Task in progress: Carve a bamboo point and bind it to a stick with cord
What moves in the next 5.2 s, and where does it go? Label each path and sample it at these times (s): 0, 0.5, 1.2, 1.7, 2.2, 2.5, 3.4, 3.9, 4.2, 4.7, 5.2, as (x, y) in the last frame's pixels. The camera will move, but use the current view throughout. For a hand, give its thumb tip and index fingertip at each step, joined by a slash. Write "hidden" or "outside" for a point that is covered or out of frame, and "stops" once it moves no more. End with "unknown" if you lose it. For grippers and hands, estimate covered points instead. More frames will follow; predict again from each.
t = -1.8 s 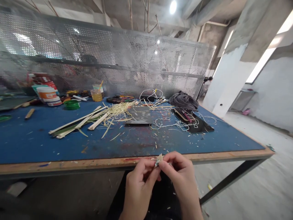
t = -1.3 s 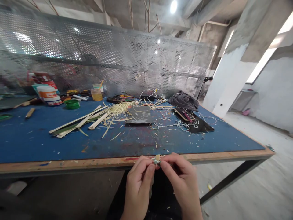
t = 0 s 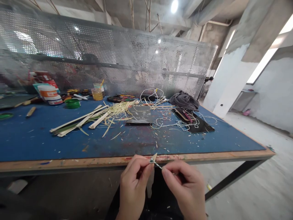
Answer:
bamboo stick with cord-bound point: (152, 161) (156, 165) (152, 159) (155, 164) (158, 164) (162, 160) (155, 157) (155, 160) (160, 168) (170, 161) (173, 154)
left hand: (151, 162)/(153, 171) (153, 165)/(156, 179) (151, 162)/(148, 161) (156, 163)/(156, 173) (157, 163)/(157, 172) (162, 164)/(160, 171) (152, 161)/(156, 169) (155, 161)/(153, 179) (158, 174)/(153, 193) (168, 175)/(169, 183) (164, 169)/(164, 174)
right hand: (165, 168)/(163, 178) (159, 165)/(158, 170) (154, 161)/(154, 169) (156, 165)/(160, 172) (156, 166)/(157, 166) (161, 161)/(161, 166) (163, 162)/(159, 171) (164, 156)/(163, 165) (162, 164)/(161, 168) (173, 157)/(174, 162) (175, 155)/(178, 157)

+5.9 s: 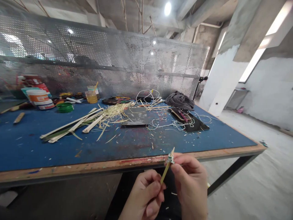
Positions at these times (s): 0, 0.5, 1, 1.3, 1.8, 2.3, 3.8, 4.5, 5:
bamboo stick with cord-bound point: (169, 161) (170, 161) (168, 161) (168, 160) (169, 162) (170, 168) (169, 162) (167, 163) (164, 164)
left hand: (160, 180)/(158, 189) (160, 185)/(161, 197) (157, 185)/(162, 197) (157, 185)/(163, 192) (157, 188)/(160, 200) (157, 191)/(157, 206) (156, 186)/(160, 202) (160, 181)/(162, 191) (160, 180)/(158, 184)
right hand: (168, 165)/(175, 165) (171, 165)/(174, 166) (168, 165)/(172, 166) (166, 167)/(170, 167) (170, 166)/(172, 170) (170, 170)/(173, 173) (173, 161)/(172, 168) (169, 161)/(169, 167) (166, 168)/(166, 170)

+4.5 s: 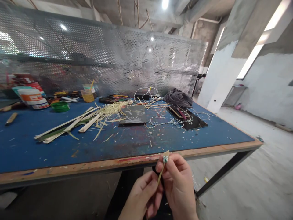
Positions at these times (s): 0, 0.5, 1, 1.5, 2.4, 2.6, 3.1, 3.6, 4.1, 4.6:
bamboo stick with cord-bound point: (165, 161) (162, 162) (163, 162) (171, 166) (160, 158) (162, 160) (153, 157) (160, 155) (165, 159) (167, 162)
left hand: (158, 179)/(160, 189) (158, 178)/(156, 182) (157, 180)/(159, 189) (160, 184)/(167, 194) (154, 176)/(158, 187) (156, 179)/(160, 189) (153, 175)/(152, 181) (156, 168)/(158, 178) (160, 175)/(164, 187) (160, 174)/(165, 187)
right hand: (167, 159)/(166, 165) (163, 166)/(164, 168) (167, 161)/(167, 165) (165, 153)/(162, 158) (156, 169)/(163, 163) (159, 166)/(162, 165) (160, 172)/(152, 176) (168, 152)/(167, 156) (170, 153)/(170, 156) (169, 159)/(171, 160)

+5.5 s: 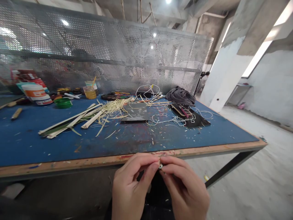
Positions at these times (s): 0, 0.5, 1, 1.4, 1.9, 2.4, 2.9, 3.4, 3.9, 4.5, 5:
bamboo stick with cord-bound point: (161, 166) (163, 161) (163, 158) (160, 153) (157, 156) (150, 168) (147, 171) (147, 176) (157, 165) (160, 165) (162, 167)
left hand: (155, 162)/(159, 165) (153, 166)/(163, 164) (153, 166)/(162, 162) (155, 155)/(160, 151) (153, 153)/(154, 159) (147, 166)/(148, 173) (143, 171)/(141, 177) (147, 176)/(146, 181) (155, 168)/(157, 168) (157, 169)/(161, 165) (159, 167)/(165, 167)
right hand: (164, 171)/(159, 173) (167, 166)/(162, 166) (169, 165)/(164, 161) (167, 158)/(160, 157) (162, 158)/(157, 160) (155, 170)/(149, 176) (153, 173)/(148, 179) (155, 177)/(151, 183) (162, 167)/(159, 172) (159, 170)/(165, 170) (160, 168)/(169, 168)

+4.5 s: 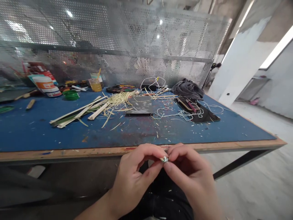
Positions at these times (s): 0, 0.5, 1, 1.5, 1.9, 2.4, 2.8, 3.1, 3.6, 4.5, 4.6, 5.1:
bamboo stick with cord-bound point: (165, 159) (166, 161) (166, 151) (166, 153) (167, 153) (168, 153) (170, 152) (170, 151) (169, 151) (173, 154) (172, 154) (169, 154)
left hand: (161, 163)/(166, 159) (163, 161)/(171, 162) (152, 155)/(165, 154) (154, 154)/(164, 156) (151, 152)/(163, 157) (157, 154)/(164, 158) (160, 153)/(168, 157) (160, 153)/(167, 156) (160, 156)/(168, 158) (158, 161)/(169, 162) (161, 164)/(170, 163) (167, 155)/(167, 155)
right hand: (163, 164)/(170, 164) (165, 163)/(174, 162) (165, 155)/(165, 150) (163, 155)/(164, 152) (164, 154)/(164, 152) (165, 154)/(166, 151) (166, 155)/(169, 150) (168, 155)/(168, 151) (166, 155)/(168, 152) (175, 156)/(173, 153) (173, 155)/(172, 152) (169, 156)/(171, 155)

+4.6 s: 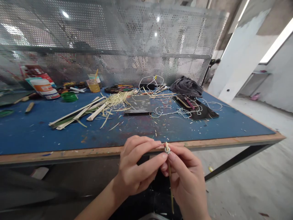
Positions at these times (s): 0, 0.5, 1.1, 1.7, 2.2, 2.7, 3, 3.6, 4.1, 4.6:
bamboo stick with cord-bound point: (168, 152) (165, 152) (158, 152) (153, 155) (153, 154) (153, 152) (156, 154) (155, 156) (156, 157) (157, 159)
left hand: (157, 162)/(166, 160) (163, 153)/(163, 152) (157, 153)/(159, 154) (153, 151)/(153, 158) (154, 154)/(148, 161) (152, 158)/(153, 165) (155, 155)/(157, 160) (155, 158)/(151, 165) (155, 160)/(153, 166) (156, 162)/(159, 161)
right hand: (169, 153)/(167, 150) (165, 154)/(166, 153) (157, 156)/(159, 157) (159, 162)/(153, 162) (161, 162)/(151, 164) (159, 161)/(152, 161) (161, 156)/(158, 164) (161, 160)/(157, 163) (161, 159)/(160, 171) (162, 161)/(162, 174)

